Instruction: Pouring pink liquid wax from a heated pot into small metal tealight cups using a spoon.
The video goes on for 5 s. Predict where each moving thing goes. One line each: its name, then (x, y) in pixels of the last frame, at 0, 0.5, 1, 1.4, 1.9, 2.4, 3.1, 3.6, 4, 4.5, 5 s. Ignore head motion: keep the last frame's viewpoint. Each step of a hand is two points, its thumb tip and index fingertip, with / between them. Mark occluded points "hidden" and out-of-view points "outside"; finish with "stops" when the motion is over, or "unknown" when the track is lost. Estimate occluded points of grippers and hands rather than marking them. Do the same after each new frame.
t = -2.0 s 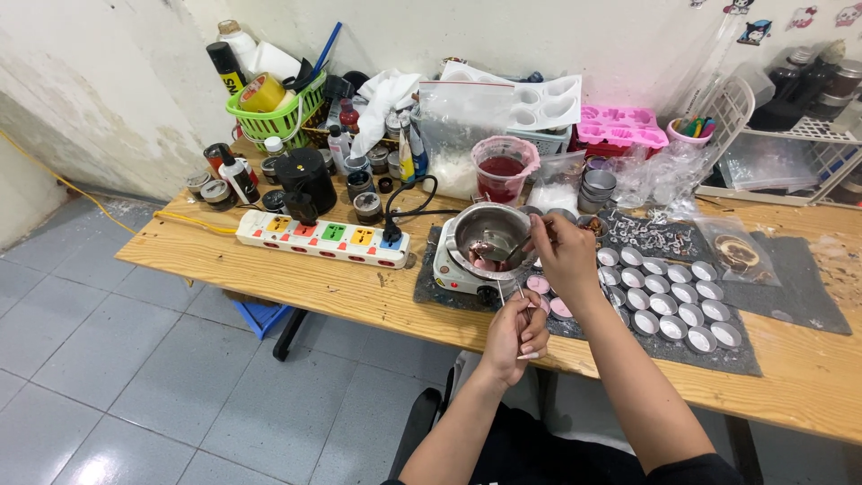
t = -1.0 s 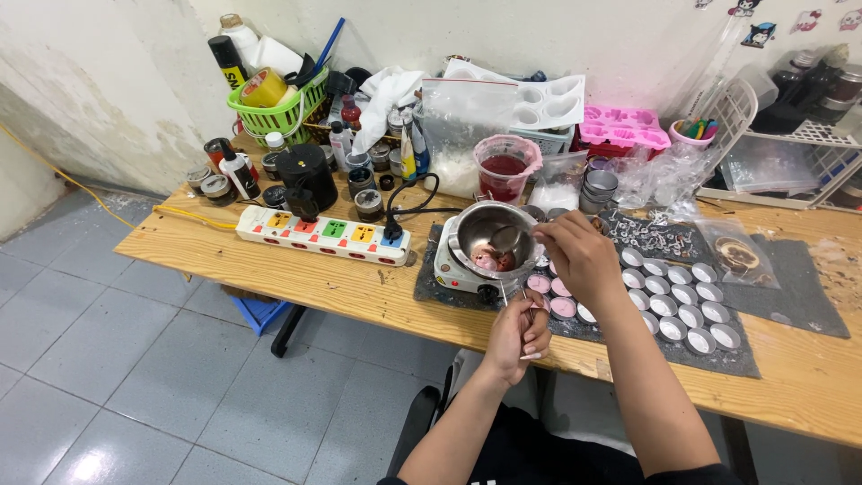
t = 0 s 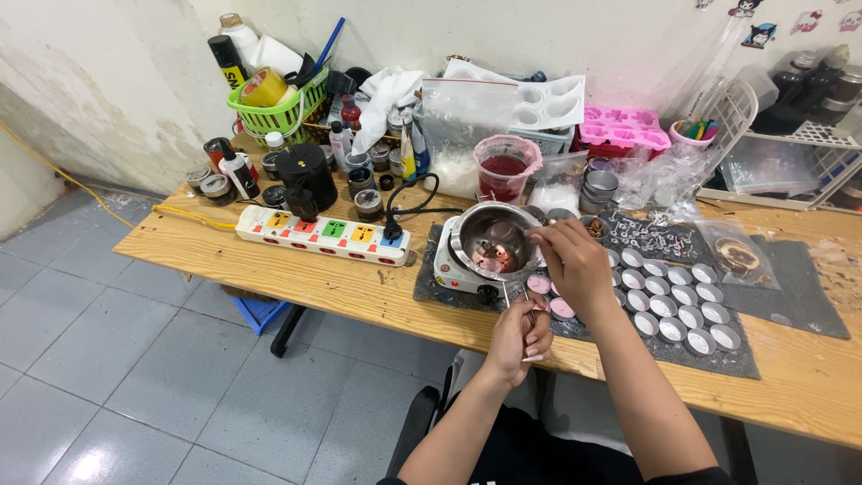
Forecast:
metal spoon: (516, 232) (520, 235) (517, 238) (521, 235) (531, 250) (526, 247) (532, 259) (534, 239) (515, 251) (512, 256) (525, 239)
right hand: (536, 237)/(532, 234) (536, 238)/(537, 233) (536, 241)/(534, 235) (541, 236)/(537, 232) (554, 254)/(548, 246) (543, 255)/(540, 246) (556, 274)/(551, 266) (562, 261)/(559, 253) (537, 266)/(534, 255) (535, 274)/(529, 261) (547, 258)/(545, 248)

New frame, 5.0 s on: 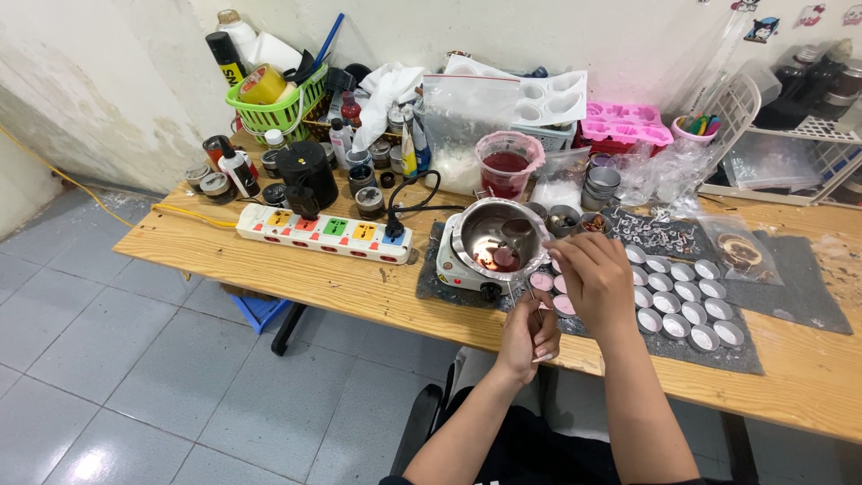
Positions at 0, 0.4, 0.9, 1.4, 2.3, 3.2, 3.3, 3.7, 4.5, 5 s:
metal spoon: (531, 233) (527, 239) (519, 239) (526, 259) (528, 263) (536, 260) (538, 261) (625, 249) (707, 222) (682, 200)
right hand: (553, 252)/(550, 242) (540, 213)/(541, 223) (561, 217)/(548, 227) (565, 265)/(554, 262) (565, 285)/(559, 285) (591, 258)/(573, 259) (595, 258)/(576, 260) (700, 262)/(678, 258) (719, 228)/(716, 223) (725, 220)/(715, 213)

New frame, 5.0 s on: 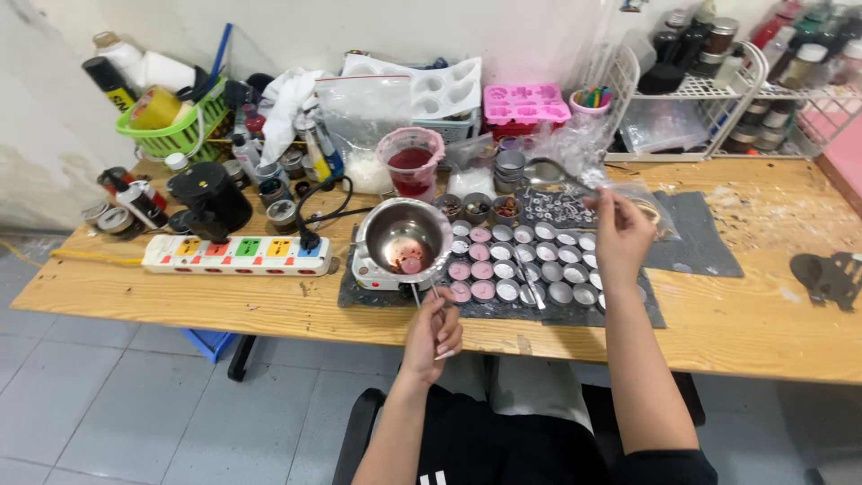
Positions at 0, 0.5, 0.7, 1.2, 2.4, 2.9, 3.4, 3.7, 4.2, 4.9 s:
metal spoon: (566, 179) (431, 251) (430, 233) (415, 245) (420, 238) (418, 233) (414, 234) (410, 238) (414, 234) (416, 231)
right hand: (604, 194)/(597, 188) (456, 257)/(450, 247) (455, 239)/(452, 230) (439, 251)/(433, 242) (433, 228)/(435, 223) (431, 223)/(435, 218) (425, 226)/(429, 222) (421, 226)/(425, 224) (422, 229)/(424, 225) (429, 222)/(433, 218)

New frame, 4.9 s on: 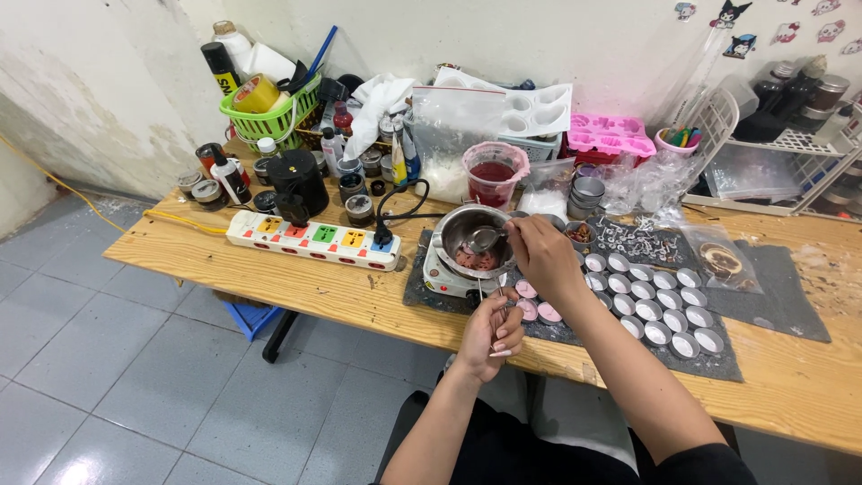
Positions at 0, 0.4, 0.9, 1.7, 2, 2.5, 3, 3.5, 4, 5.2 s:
right hand: (510, 229)/(513, 226) (503, 237)/(504, 233) (510, 223)/(514, 221) (506, 236)/(508, 231) (511, 246)/(517, 244) (511, 240)/(519, 245) (512, 228)/(509, 234) (536, 227)/(521, 235) (511, 255)/(506, 252) (525, 263)/(516, 261)

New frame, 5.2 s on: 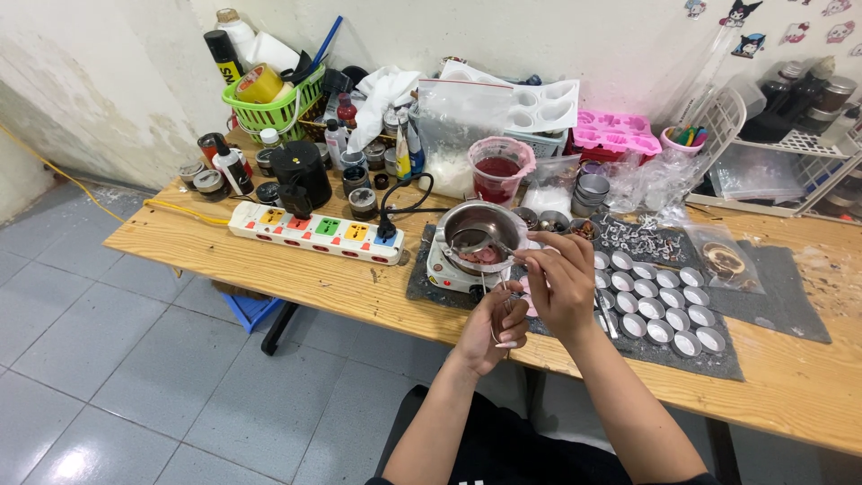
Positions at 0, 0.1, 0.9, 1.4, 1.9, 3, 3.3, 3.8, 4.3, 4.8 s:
metal tweezers: (605, 311) (605, 311) (599, 303) (592, 260) (501, 257) (689, 236) (689, 224) (677, 227) (657, 224) (615, 251)
left hand: (505, 289)/(521, 290) (505, 292)/(520, 290) (525, 294)/(533, 290) (528, 297)/(534, 290) (524, 298)/(534, 291) (518, 291)/(527, 288) (518, 288)/(527, 284) (518, 290)/(528, 285) (522, 290)/(530, 288) (514, 291)/(527, 292)
right hand: (530, 257)/(521, 255) (537, 250)/(529, 248) (598, 300)/(613, 302) (599, 269)/(598, 261) (502, 271)/(504, 257) (682, 241)/(687, 238) (683, 231)/(688, 231) (664, 238)/(678, 239) (653, 234)/(657, 225) (597, 247)/(596, 250)

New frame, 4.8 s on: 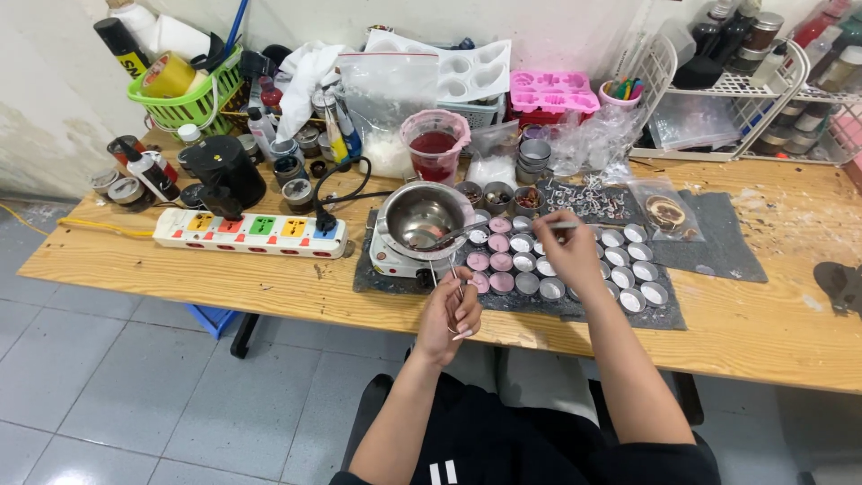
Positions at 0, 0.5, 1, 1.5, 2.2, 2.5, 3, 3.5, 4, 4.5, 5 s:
metal spoon: (454, 234) (454, 234) (454, 234) (454, 234) (454, 234) (464, 234) (463, 229) (470, 218) (455, 215) (465, 226) (470, 215)
metal tweezers: (555, 226) (513, 247) (515, 203) (471, 217) (540, 268) (548, 285) hidden hidden hidden hidden hidden
pink wax tealight: (477, 261) (477, 261) (467, 199) (425, 231) stops
left hand: (455, 280)/(468, 280) (452, 279)/(466, 278) (451, 280)/(465, 278) (454, 282)/(467, 278) (459, 283)/(471, 280) (459, 282)/(472, 278) (460, 283)/(472, 281) (461, 282)/(473, 280) (461, 283)/(474, 280) (470, 285)/(481, 285) (472, 286)/(484, 285)
right hand: (539, 223)/(539, 227) (505, 246)/(509, 233) (515, 202)/(522, 192) (472, 221)/(478, 209) (532, 267)/(549, 259) (476, 237)/(482, 215) (473, 204)/(471, 210) (504, 204)/(489, 206) (475, 226)/(469, 218) (482, 222)/(477, 225) (512, 203)/(498, 206)

